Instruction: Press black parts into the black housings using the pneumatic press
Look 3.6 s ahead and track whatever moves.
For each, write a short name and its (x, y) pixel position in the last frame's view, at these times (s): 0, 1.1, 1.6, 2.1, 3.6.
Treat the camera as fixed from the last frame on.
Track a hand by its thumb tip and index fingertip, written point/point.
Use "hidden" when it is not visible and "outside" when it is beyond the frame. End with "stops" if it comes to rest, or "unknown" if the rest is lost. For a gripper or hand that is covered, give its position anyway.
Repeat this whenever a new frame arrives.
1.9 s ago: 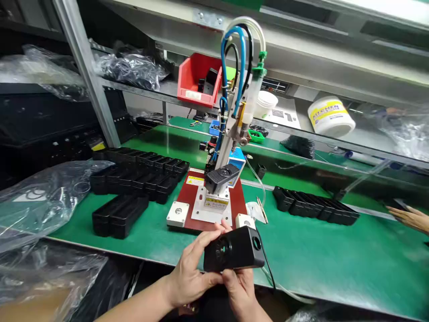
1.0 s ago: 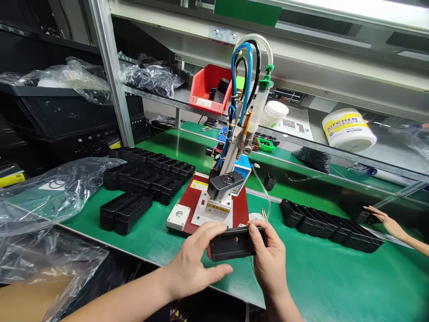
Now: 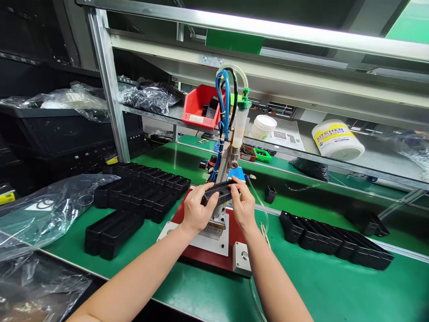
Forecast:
left hand: (216, 193)/(214, 186) (212, 193)/(213, 191) (206, 175)/(213, 175) (207, 176)/(215, 178) (212, 191)/(214, 181)
right hand: (233, 188)/(228, 187) (237, 188)/(229, 190) (222, 193)/(227, 186) (226, 193)/(224, 189) (228, 198)/(235, 186)

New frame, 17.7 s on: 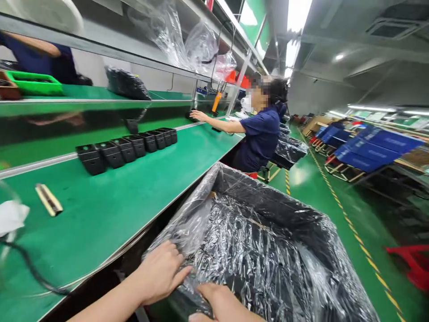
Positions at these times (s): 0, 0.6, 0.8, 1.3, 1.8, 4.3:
clear plastic sheet: (258, 259) (258, 259) (258, 259) (248, 251) (245, 249) (238, 248)
left hand: (187, 264)/(176, 270) (170, 258)/(173, 260) (169, 260)/(172, 258) (168, 260)/(172, 258) (168, 260)/(172, 258) (169, 258)/(166, 263)

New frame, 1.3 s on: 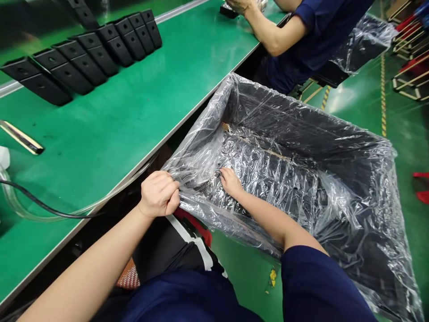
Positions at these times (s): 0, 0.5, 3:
clear plastic sheet: (271, 183) (267, 182) (257, 180)
right hand: (221, 178)/(217, 172) (214, 180)/(214, 182) (214, 150)/(215, 149)

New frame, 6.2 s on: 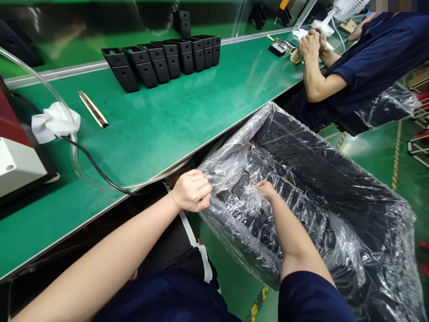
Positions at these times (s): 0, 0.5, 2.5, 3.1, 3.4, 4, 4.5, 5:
clear plastic sheet: (285, 207) (286, 208) (282, 200) (286, 214) (285, 214) (288, 220) (291, 219) (291, 219)

